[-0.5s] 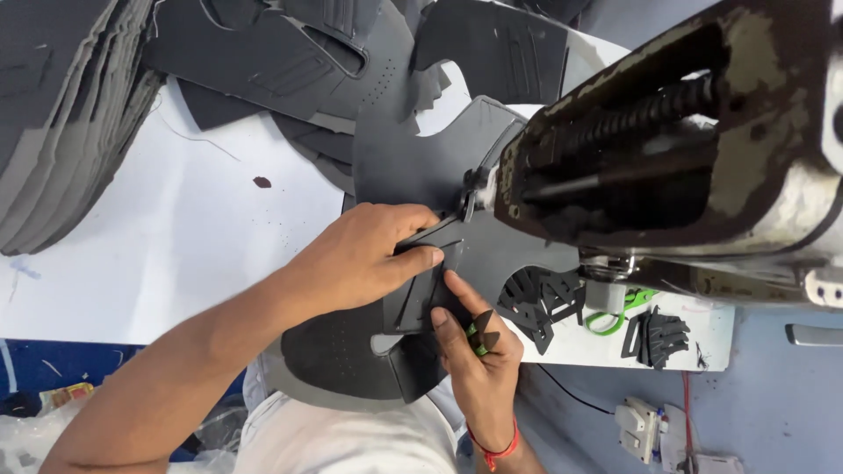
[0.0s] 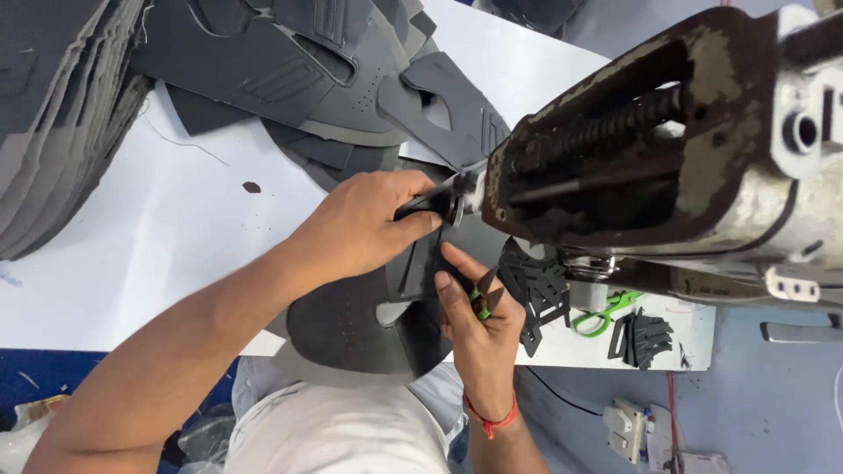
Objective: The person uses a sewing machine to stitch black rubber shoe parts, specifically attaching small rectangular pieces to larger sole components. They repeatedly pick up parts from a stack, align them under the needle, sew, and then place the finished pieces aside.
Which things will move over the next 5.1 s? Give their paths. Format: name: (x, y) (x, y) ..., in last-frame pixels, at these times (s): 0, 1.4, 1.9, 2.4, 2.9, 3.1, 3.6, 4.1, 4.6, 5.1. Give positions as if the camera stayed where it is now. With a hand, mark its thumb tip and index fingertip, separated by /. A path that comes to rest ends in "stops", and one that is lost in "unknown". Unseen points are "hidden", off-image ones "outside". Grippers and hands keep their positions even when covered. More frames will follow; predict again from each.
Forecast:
black shoe upper with grey edge: (424, 276) (433, 236) (428, 225) (419, 220) (419, 220) (419, 220) (419, 220) (419, 220) (419, 220) (432, 212)
black shoe upper with grey edge: (421, 116) (421, 116) (421, 116) (421, 116) (308, 173) (237, 207) (122, 122) (119, 67) outside outside
small green thread snips: (482, 296) (613, 360) (450, 414) (446, 381) (422, 363) (404, 331) (323, 245) (313, 231) (339, 324) (522, 368)
left hand: (435, 224)/(430, 207) (426, 224)/(423, 177) (421, 198)/(411, 163) (318, 112)/(321, 108) (351, 125)/(381, 125) (300, 176)/(310, 162) (268, 213)/(278, 187) (259, 220)/(269, 187) (186, 48)/outside (386, 119)/(383, 75)
right hand: (442, 279)/(446, 250) (586, 316)/(612, 325) (409, 404)/(418, 391) (411, 371)/(411, 364) (393, 363)/(392, 352) (404, 333)/(387, 324) (312, 252)/(312, 253) (311, 234)/(300, 247) (303, 326)/(317, 299) (499, 334)/(524, 329)

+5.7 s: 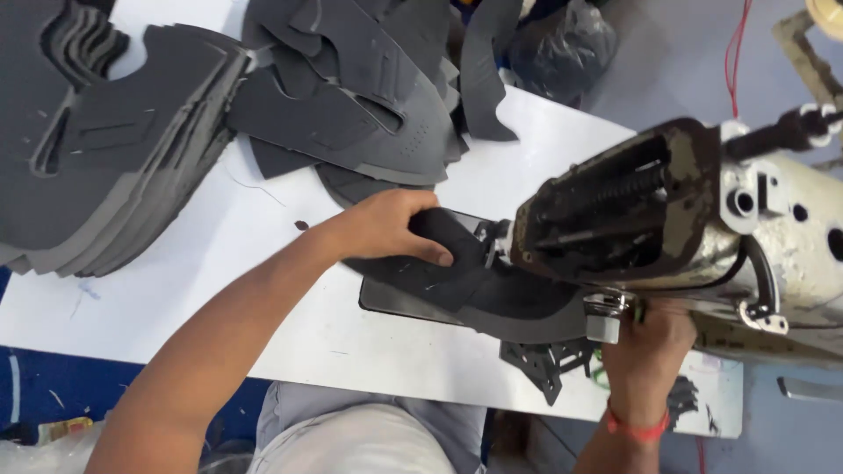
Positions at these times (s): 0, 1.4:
small green thread snips: (637, 312) (521, 313)
left hand: (448, 271)/(429, 235) (474, 281)/(468, 220)
right hand: (619, 293)/(621, 289) (493, 295)/(501, 273)

